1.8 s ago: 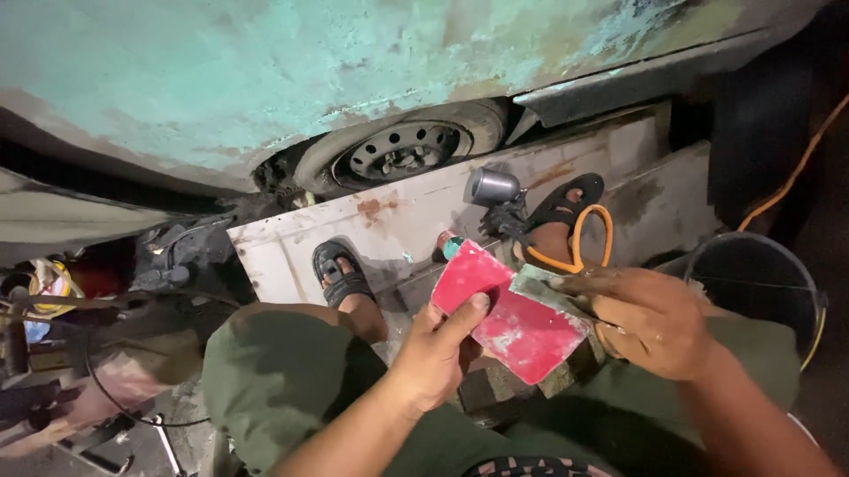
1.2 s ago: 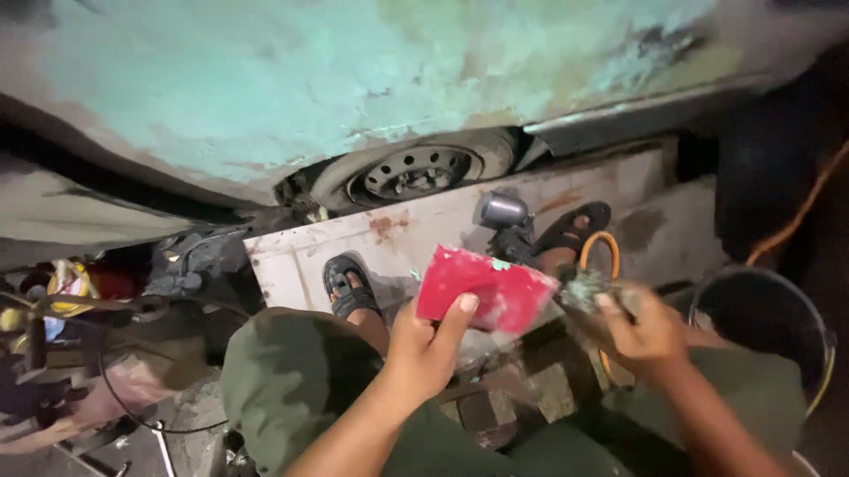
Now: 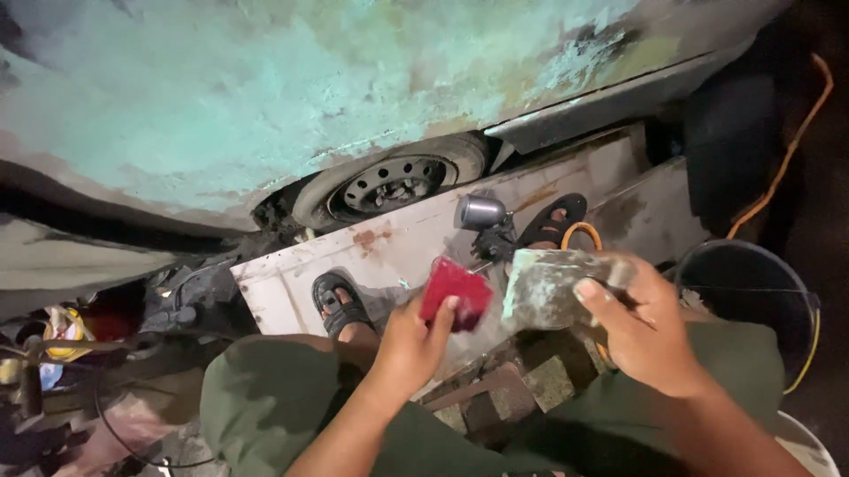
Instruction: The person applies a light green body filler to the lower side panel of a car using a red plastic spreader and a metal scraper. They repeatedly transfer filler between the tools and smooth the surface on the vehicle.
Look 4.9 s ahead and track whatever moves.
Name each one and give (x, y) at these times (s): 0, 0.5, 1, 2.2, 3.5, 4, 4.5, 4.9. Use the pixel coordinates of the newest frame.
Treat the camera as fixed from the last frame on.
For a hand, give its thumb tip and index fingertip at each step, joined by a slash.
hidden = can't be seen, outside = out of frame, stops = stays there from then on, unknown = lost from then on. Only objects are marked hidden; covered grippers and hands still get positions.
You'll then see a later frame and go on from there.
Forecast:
red plastic spreader: (456, 294) (469, 334) (454, 307) (474, 331) (474, 308) (487, 336) (477, 321) (478, 316)
metal scraper: (564, 289) (528, 323) (552, 272) (524, 321) (564, 300) (531, 317) (564, 283) (551, 297)
left hand: (451, 303)/(456, 306) (451, 324)/(461, 329) (457, 316)/(456, 288) (461, 314)/(477, 305) (453, 331)/(465, 314) (469, 323)/(483, 326) (457, 331)/(480, 305) (437, 320)/(472, 307)
right hand: (585, 287)/(578, 276) (563, 352)/(535, 335) (572, 271)/(573, 257) (556, 356)/(525, 336) (588, 288)/(579, 276) (561, 352)/(533, 333) (589, 281)/(587, 276) (564, 290)/(566, 287)

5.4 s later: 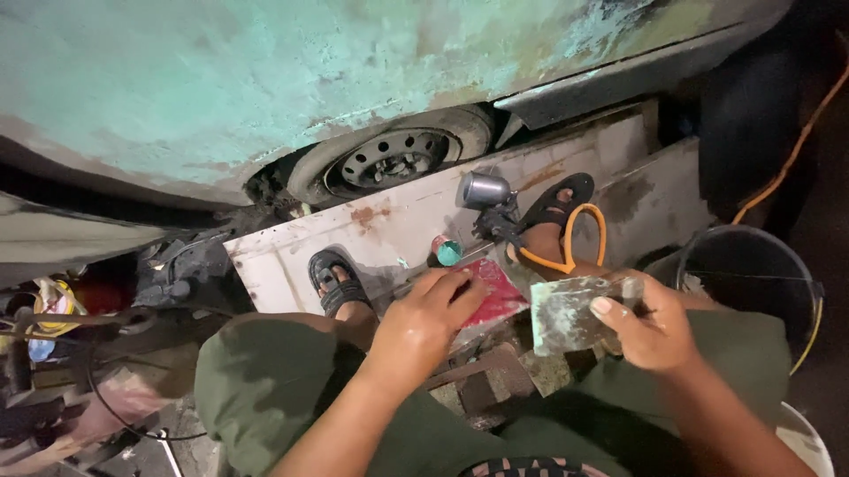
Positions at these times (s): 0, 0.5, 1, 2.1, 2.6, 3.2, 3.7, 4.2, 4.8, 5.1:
red plastic spreader: (483, 295) (489, 298) (499, 297) (509, 304) (492, 322) (506, 315) (518, 303) (488, 288) (488, 292) (513, 325)
metal scraper: (584, 314) (596, 300) (578, 289) (594, 292) (564, 330) (609, 292) (588, 294) (594, 299) (598, 288) (611, 290)
left hand: (449, 303)/(479, 287) (477, 300)/(467, 321) (494, 319)/(505, 315) (499, 336)/(497, 332) (474, 316)/(482, 325) (486, 329)/(504, 298) (474, 324)/(514, 298) (475, 301)/(470, 319) (467, 305)/(481, 300) (455, 322)/(517, 312)
right hand: (599, 298)/(601, 300) (618, 296)/(623, 280) (601, 280)/(598, 268) (626, 293)/(639, 317) (595, 367)/(564, 343) (643, 288)/(642, 282) (609, 295)/(610, 295) (626, 325)/(609, 293) (644, 320)/(621, 291) (635, 278)/(636, 283)

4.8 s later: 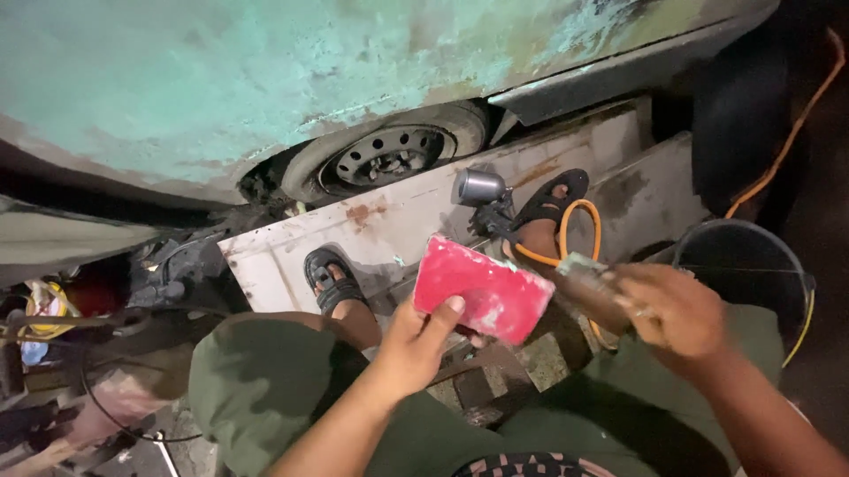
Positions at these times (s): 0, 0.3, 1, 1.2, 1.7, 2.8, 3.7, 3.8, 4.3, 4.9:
red plastic spreader: (483, 289) (507, 322) (493, 310) (480, 288) (484, 284) (488, 285) (484, 281) (471, 256) (449, 201) (465, 199)
metal scraper: (592, 285) (606, 286) (573, 313) (590, 311) (573, 296) (584, 300) (592, 264) (596, 224) (645, 52) (634, 22)
left hand: (461, 302)/(476, 297) (450, 320)/(511, 308) (460, 317)/(499, 307) (427, 304)/(484, 277) (469, 290)/(482, 294) (477, 296)/(485, 302) (481, 300)/(472, 309) (462, 275)/(459, 293) (431, 214)/(444, 210) (450, 208)/(466, 207)
right hand: (638, 316)/(615, 288) (629, 274)/(630, 279) (587, 316)/(584, 307) (606, 297)/(620, 304) (586, 273)/(596, 286) (599, 280)/(612, 292) (616, 242)/(606, 234) (621, 231)/(620, 202) (664, 57)/(669, 57) (647, 12)/(641, 19)

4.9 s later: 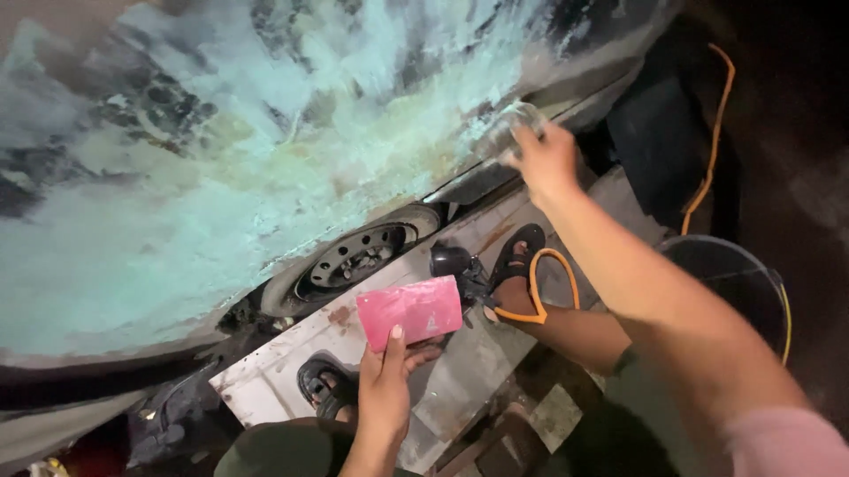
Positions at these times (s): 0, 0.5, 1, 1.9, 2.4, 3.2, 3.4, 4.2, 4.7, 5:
red plastic spreader: (409, 313) (409, 318) (413, 320) (376, 296) (345, 270) (302, 250) (303, 230) (284, 243) (108, 249) (189, 206)
metal scraper: (511, 135) (496, 128) (503, 140) (505, 151) (529, 137) (503, 161) (502, 140) (523, 79) (537, 202) (531, 210)
left hand: (395, 327)/(413, 317) (396, 334)/(413, 321) (401, 335)/(420, 327) (365, 314)/(379, 312) (334, 281)/(347, 274) (289, 260)/(305, 256) (279, 237)/(299, 232) (269, 255)/(273, 254) (145, 268)/(135, 270) (217, 251)/(193, 210)
right hand: (518, 127)/(516, 132) (505, 120)/(512, 125) (502, 137)/(521, 131) (513, 147)/(521, 164) (540, 141)/(557, 131) (513, 159)/(512, 155) (504, 133)/(513, 129) (534, 88)/(534, 83) (551, 200)/(550, 200) (543, 213)/(543, 216)

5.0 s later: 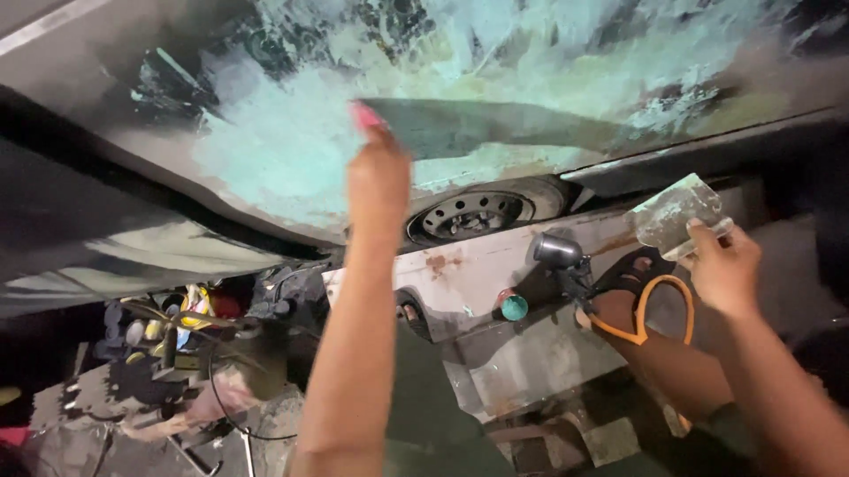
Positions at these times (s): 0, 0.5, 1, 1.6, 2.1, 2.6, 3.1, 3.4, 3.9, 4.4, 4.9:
red plastic spreader: (367, 119) (470, 141) (402, 144) (312, 223) (326, 217) (334, 217) (364, 205) (353, 164) (349, 227) (409, 250) (395, 236)
metal scraper: (679, 216) (677, 229) (606, 193) (496, 224) (372, 143) (389, 191) (453, 117) (523, 240) (465, 218) (477, 82) (484, 213)
left hand: (375, 163)/(369, 123) (469, 147)/(462, 151) (379, 162)/(384, 158) (296, 235)/(306, 232) (309, 228)/(320, 222) (316, 225)/(326, 221) (342, 210)/(358, 209) (331, 159)/(343, 161) (329, 237)/(341, 237) (392, 257)/(407, 255) (381, 246)/(391, 248)
right hand: (694, 223)/(691, 227) (690, 235)/(693, 250) (620, 194)/(623, 203) (514, 227)/(518, 224) (385, 126)/(399, 130) (406, 185)/(413, 185) (483, 133)/(482, 125) (539, 242)/(547, 248) (482, 218)/(489, 221) (496, 100)/(498, 109) (492, 213)/(499, 216)

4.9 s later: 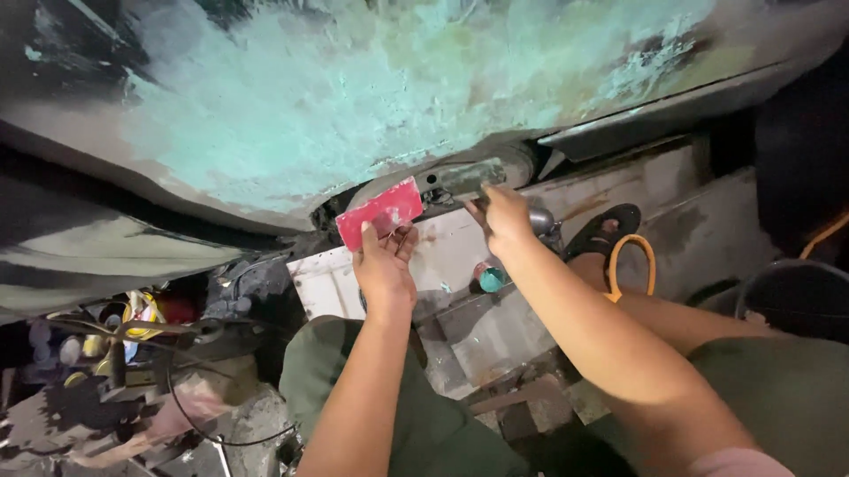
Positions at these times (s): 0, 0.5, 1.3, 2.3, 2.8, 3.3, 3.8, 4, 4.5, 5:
red plastic spreader: (379, 212) (355, 215) (359, 228) (380, 223) (385, 224) (370, 213) (457, 243) (482, 255) (494, 262) (492, 257)
metal scraper: (471, 180) (499, 172) (490, 152) (479, 153) (461, 162) (434, 219) (535, 219) (550, 242) (544, 258) (577, 292)
left hand: (365, 224)/(375, 225) (342, 229)/(353, 228) (345, 243)/(357, 241) (365, 235)/(377, 228) (369, 238)/(380, 231) (356, 224)/(366, 219) (441, 248)/(446, 245) (464, 253)/(472, 246) (470, 260)/(486, 251) (465, 261)/(484, 265)
right hand: (479, 179)/(486, 182) (512, 186)/(519, 185) (494, 158)/(499, 161) (489, 160)/(493, 165) (471, 169)/(478, 170) (428, 226)/(431, 224) (547, 233)/(555, 223) (563, 253)/(568, 243) (569, 269)/(562, 259) (581, 293)/(573, 279)

